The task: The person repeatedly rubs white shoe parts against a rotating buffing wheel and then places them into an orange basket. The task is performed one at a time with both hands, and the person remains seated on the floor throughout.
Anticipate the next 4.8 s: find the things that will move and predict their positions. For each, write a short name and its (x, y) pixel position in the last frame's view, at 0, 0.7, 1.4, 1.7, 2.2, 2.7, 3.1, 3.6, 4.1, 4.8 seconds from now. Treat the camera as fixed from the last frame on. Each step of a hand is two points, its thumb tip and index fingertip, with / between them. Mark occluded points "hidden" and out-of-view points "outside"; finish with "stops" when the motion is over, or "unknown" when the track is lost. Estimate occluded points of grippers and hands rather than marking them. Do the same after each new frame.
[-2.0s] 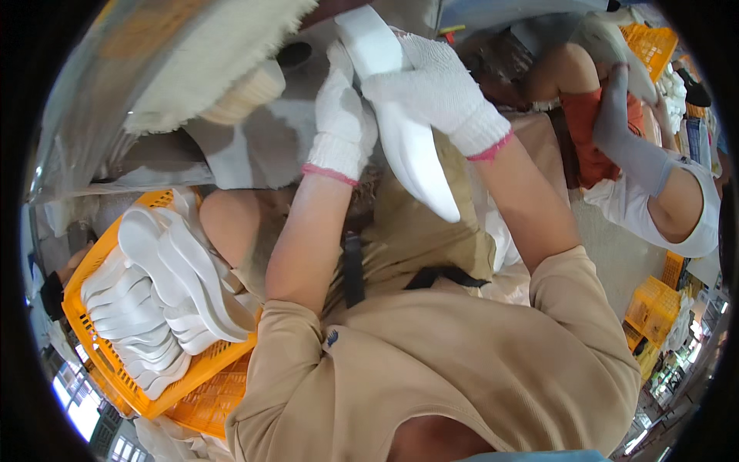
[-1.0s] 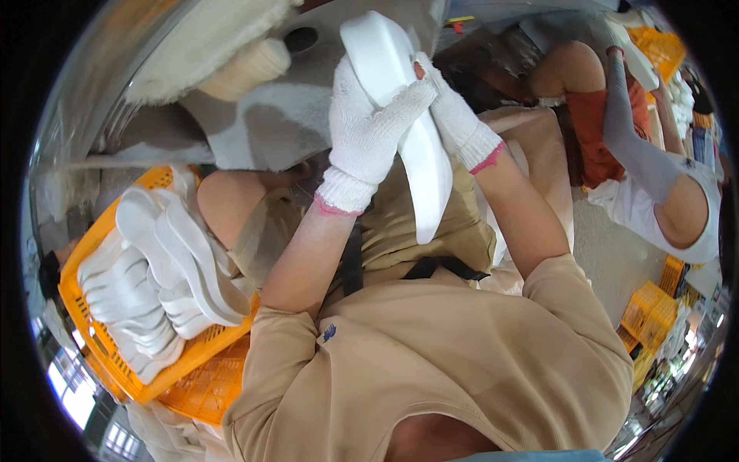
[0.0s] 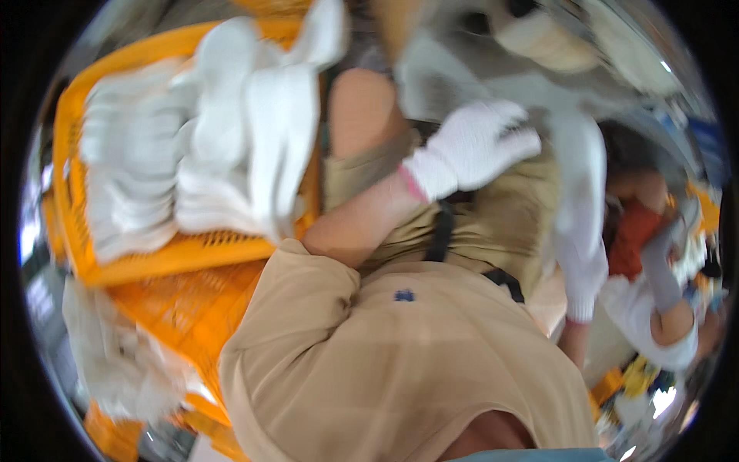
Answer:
white shoe sole: (266, 150) (162, 161) (614, 164) (596, 104) (541, 88) (604, 108) (548, 73) (578, 124) (515, 88) (507, 142)
left hand: (525, 142)/(521, 118) (200, 162)/(167, 150) (580, 102)/(586, 99) (575, 72)/(568, 58) (497, 83)/(468, 52) (574, 72)/(576, 79) (496, 59)/(475, 47) (554, 82)/(554, 86) (490, 48)/(509, 59) (488, 44)/(521, 64)
right hand: (559, 250)/(571, 238) (510, 217)/(513, 187) (601, 217)/(620, 201) (590, 132)/(608, 116) (583, 75)/(576, 80) (609, 153)/(631, 134) (587, 79)/(585, 82) (575, 167)/(574, 144) (516, 106)/(523, 98) (487, 134)/(499, 125)

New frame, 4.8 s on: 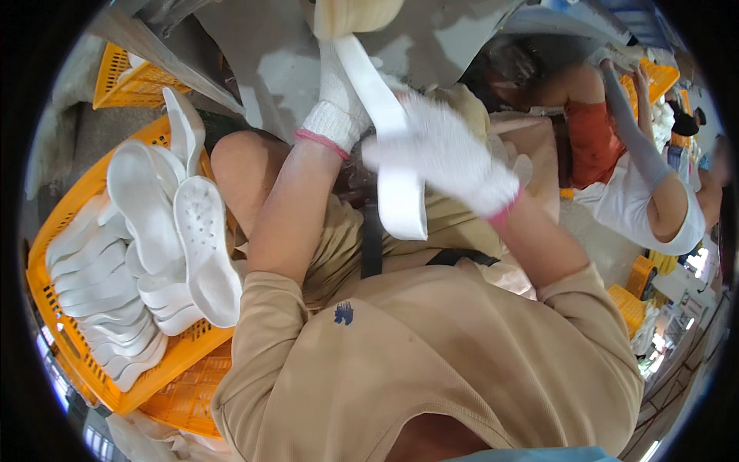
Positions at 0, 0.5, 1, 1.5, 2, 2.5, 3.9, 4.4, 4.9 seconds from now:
white shoe sole: (387, 127) (381, 103) (364, 70) (349, 57) (380, 132) (368, 130) (358, 57) (429, 122) hidden
left hand: (334, 36)/(379, 35) (333, 57)/(394, 51) (325, 36)/(362, 34) (334, 44)/(346, 38) (309, 51)/(347, 40) (314, 50)/(330, 48) (302, 39)/(327, 29) (362, 57)/(369, 58) (158, 212)/(132, 213)
right hand: (355, 136)/(372, 114) (398, 169)/(401, 132) (363, 97)/(371, 65) (326, 75)/(361, 62) (349, 107)/(344, 81) (342, 111)/(350, 76) (364, 91)/(369, 87) (476, 170)/(467, 153) (513, 164)/(518, 141)

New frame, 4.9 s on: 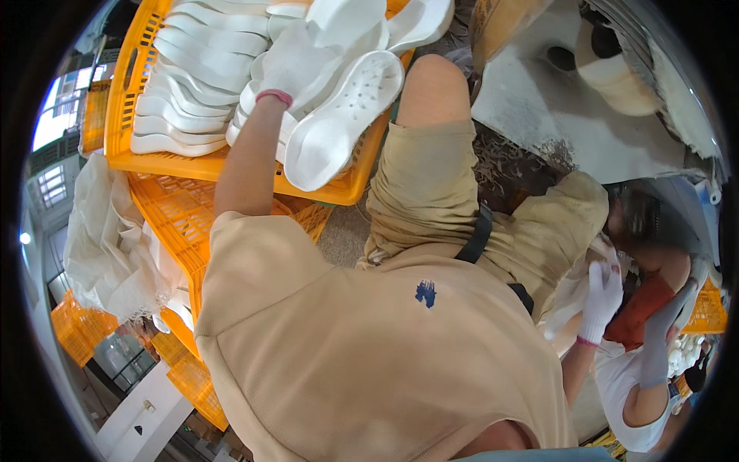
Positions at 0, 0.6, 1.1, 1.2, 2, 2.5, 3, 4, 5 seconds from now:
white shoe sole: (329, 44) (513, 154) (639, 213) (650, 186) (603, 182) (618, 113) (636, 164) (584, 112) (572, 149)
left hand: (334, 50)/(307, 29) (516, 119)/(528, 123) (633, 159)/(634, 148) (638, 141)/(640, 138) (617, 144)/(609, 138) (584, 77)/(581, 82) (626, 124)/(619, 123) (584, 95)/(580, 96) (553, 71)/(566, 75)
right hand: (591, 273)/(605, 261) (547, 252)/(567, 222) (624, 251)/(635, 243) (639, 227)/(647, 218) (638, 147)/(639, 149) (644, 143)/(642, 148) (619, 200)/(634, 179) (577, 110)/(586, 116) (566, 204)/(568, 159)

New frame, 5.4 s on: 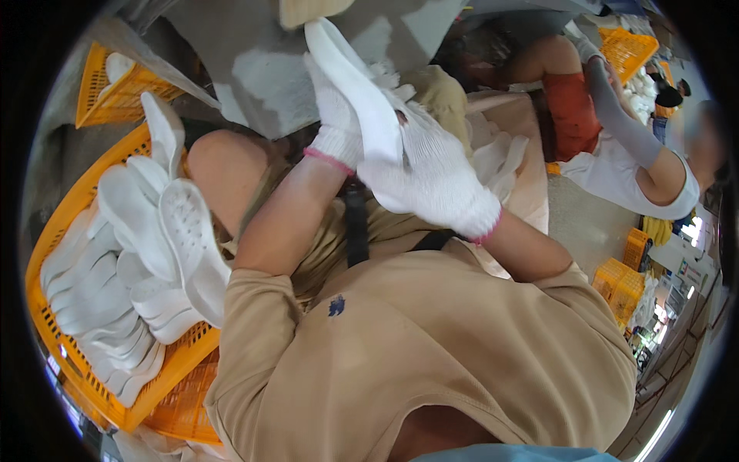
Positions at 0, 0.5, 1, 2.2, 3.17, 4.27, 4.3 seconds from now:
white shoe sole: (360, 92) (335, 60) (317, 45) (408, 90) hidden hidden hidden
white perforated shoe sole: (196, 251) (196, 251) (196, 251) (196, 251) (449, 83) (380, 76) (393, 74)
left hand: (300, 59)/(375, 66) (286, 33)/(349, 13) (285, 43)/(316, 36) (333, 63)/(328, 61) (432, 63)/(429, 58) (378, 53)/(371, 51) (381, 43)/(377, 39)
right hand: (383, 173)/(383, 127) (329, 77)/(332, 41) (294, 66)/(323, 47) (474, 143)/(461, 131) (507, 145)/(507, 129) outside/(406, 0) outside/(413, 8)

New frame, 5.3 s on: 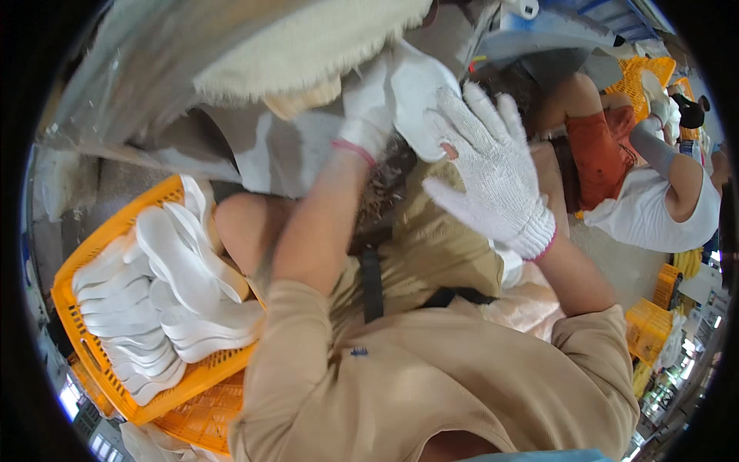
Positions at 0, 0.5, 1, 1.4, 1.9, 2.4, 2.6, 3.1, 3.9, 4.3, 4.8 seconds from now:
white perforated shoe sole: (421, 98) (344, 115) (345, 117) (367, 177) (371, 153) (345, 125) (334, 116) (370, 194) (409, 138) (412, 125) (429, 142)
left hand: (394, 64)/(394, 63) (309, 95)/(340, 83) (340, 91)/(354, 89) (307, 84)/(341, 97) (321, 103)/(380, 86) (311, 98)/(328, 93) (304, 102)/(326, 99) (289, 110)/(331, 95) (373, 63)/(391, 63) (386, 71)/(397, 63) (454, 94)/(420, 62)
right hand: (443, 142)/(436, 107) (346, 157)/(345, 135) (328, 132)/(344, 123) (322, 186)/(330, 152) (377, 213)/(378, 183) (326, 165)/(337, 130) (312, 149)/(339, 130) (306, 163)/(313, 135) (394, 80)/(404, 78) (415, 109)/(422, 76) (431, 71)/(405, 81)

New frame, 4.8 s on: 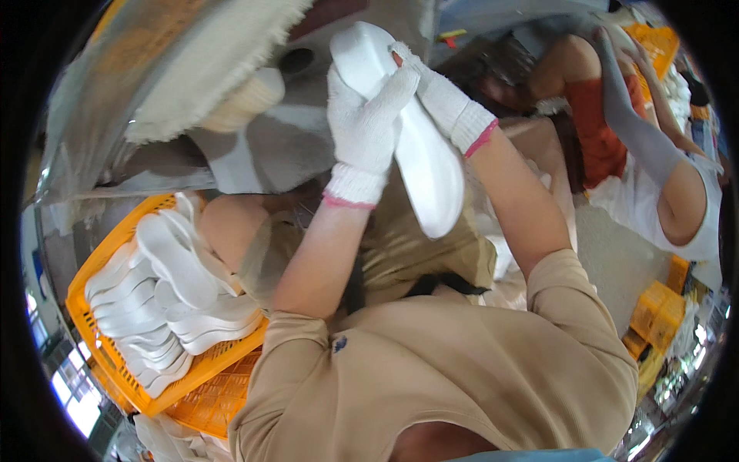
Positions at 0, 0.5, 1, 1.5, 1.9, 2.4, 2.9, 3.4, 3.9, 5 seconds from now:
white perforated shoe sole: (402, 127) (393, 130) (318, 191) (301, 124) (308, 143) (365, 174) (327, 140) hidden hidden hidden
white shoe sole: (177, 260) (177, 260) (177, 260) (177, 260) (177, 260) (177, 260) (177, 260) (173, 259) (309, 213) (332, 71)
left hand: (408, 75)/(371, 46) (385, 103)/(368, 76) (251, 124)/(292, 99) (258, 101)/(313, 81) (298, 107)/(341, 96) (282, 129)/(328, 103) (282, 93)/(314, 78) (177, 255)/(160, 262) (316, 241)/(332, 224) (294, 91)/(291, 90)
right hand: (394, 52)/(372, 66) (390, 83)/(385, 83) (269, 165)/(288, 122) (300, 174)/(307, 160) (318, 210)/(318, 182) (404, 209)/(402, 192) (337, 170)/(336, 157) (517, 220)/(521, 204) (394, 241)/(375, 212) (356, 49)/(368, 47)

